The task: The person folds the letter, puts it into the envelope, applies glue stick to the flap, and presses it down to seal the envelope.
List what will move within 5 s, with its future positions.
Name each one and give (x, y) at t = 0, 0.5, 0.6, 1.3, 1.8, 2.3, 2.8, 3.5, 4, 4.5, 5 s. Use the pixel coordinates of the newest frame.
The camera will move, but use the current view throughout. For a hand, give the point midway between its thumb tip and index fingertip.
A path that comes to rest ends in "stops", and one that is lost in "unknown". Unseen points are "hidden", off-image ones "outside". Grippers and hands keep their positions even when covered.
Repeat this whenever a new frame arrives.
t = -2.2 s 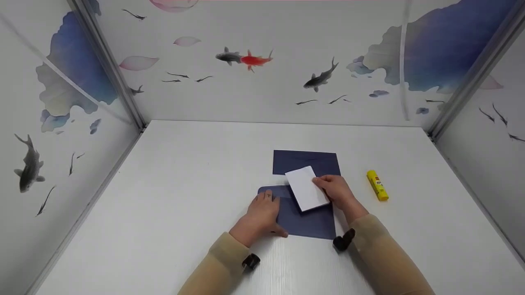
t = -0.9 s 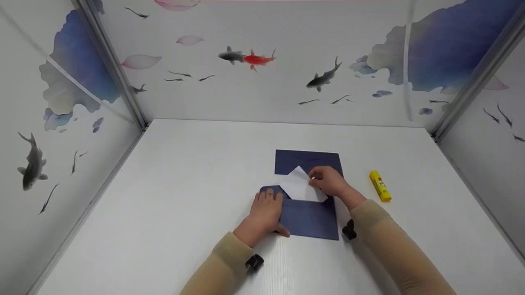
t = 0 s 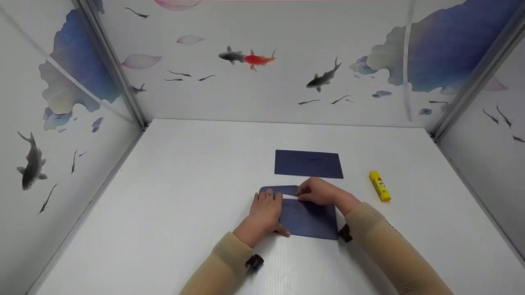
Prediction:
dark blue envelope with pointed flap: (300, 213) (300, 213) (300, 213) (300, 213) (300, 213) (300, 213) (297, 210) (301, 202) stops
left hand: (287, 215) (287, 215) (287, 215) (286, 214) (285, 215) (285, 215) (291, 218) (301, 229) (299, 233) stops
right hand: (301, 199) (299, 204) (299, 205) (298, 205) (295, 204) (303, 205) (301, 238) unknown

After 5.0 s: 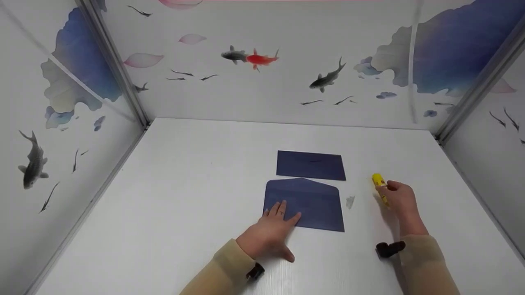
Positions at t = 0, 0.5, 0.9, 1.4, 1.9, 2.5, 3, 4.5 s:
yellow glue stick: (381, 188) (382, 189) (381, 186) (365, 179) (353, 180) (338, 187) (328, 191) (306, 212)
yellow glue stick cap: (377, 177) (376, 178) (379, 172) (368, 163) (358, 167) (342, 171) (332, 174) (301, 195)
right hand: (386, 186) (386, 191) (384, 185) (367, 176) (353, 179) (338, 185) (327, 190) (305, 213)

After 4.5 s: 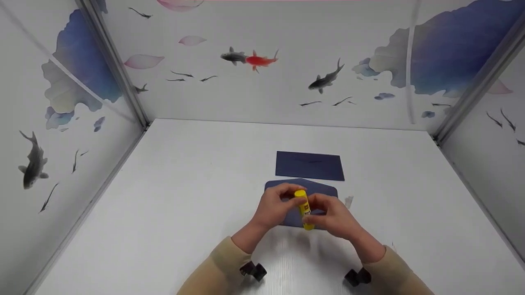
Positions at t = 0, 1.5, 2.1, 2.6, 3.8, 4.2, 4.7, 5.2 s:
yellow glue stick: (304, 210) (304, 213) (306, 213) (308, 209) (313, 199) (319, 197) stops
yellow glue stick cap: (300, 194) (268, 175) (240, 191) hidden (236, 195) stops
left hand: (309, 195) (276, 175) (242, 191) (258, 187) (314, 214) (314, 208) stops
right hand: (303, 212) (304, 214) (305, 214) (308, 208) (314, 201) (319, 196) stops

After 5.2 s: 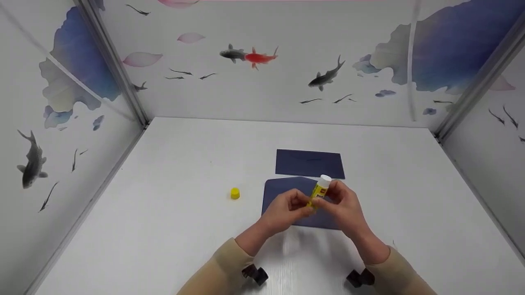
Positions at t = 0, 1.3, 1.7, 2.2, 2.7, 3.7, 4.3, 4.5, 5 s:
yellow glue stick: (318, 193) (319, 192) (322, 190) (318, 192) (298, 185) (270, 185) (272, 185) (274, 185) (280, 187)
left hand: (315, 208) (313, 209) (298, 222) (297, 231) stops
right hand: (318, 194) (321, 193) (323, 191) (318, 190) (300, 185) (271, 187) (273, 188) (275, 188) (282, 189)

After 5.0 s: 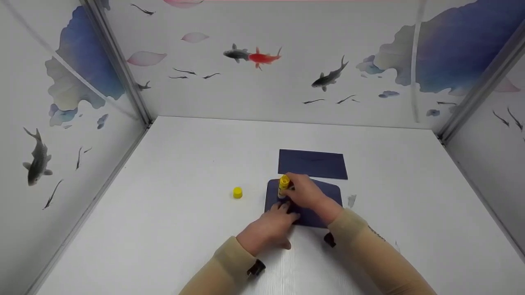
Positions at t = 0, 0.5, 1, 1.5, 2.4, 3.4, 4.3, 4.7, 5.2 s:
yellow glue stick: (283, 187) (289, 187) (298, 188) (306, 189) (323, 191) (339, 193) (337, 181) (289, 184) (286, 186)
right hand: (284, 189) (291, 189) (300, 190) (308, 190) (325, 193) (340, 195) (337, 184) (291, 186) (288, 189)

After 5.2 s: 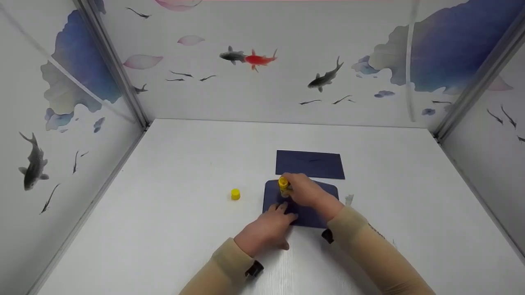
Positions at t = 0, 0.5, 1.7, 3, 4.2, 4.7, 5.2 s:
yellow glue stick: (284, 187) (299, 188) (327, 173) (302, 193) (309, 188) stops
left hand: (295, 231) (297, 231) (297, 232) (303, 186) (310, 200) stops
right hand: (286, 189) (300, 192) (328, 172) (303, 192) (310, 188) stops

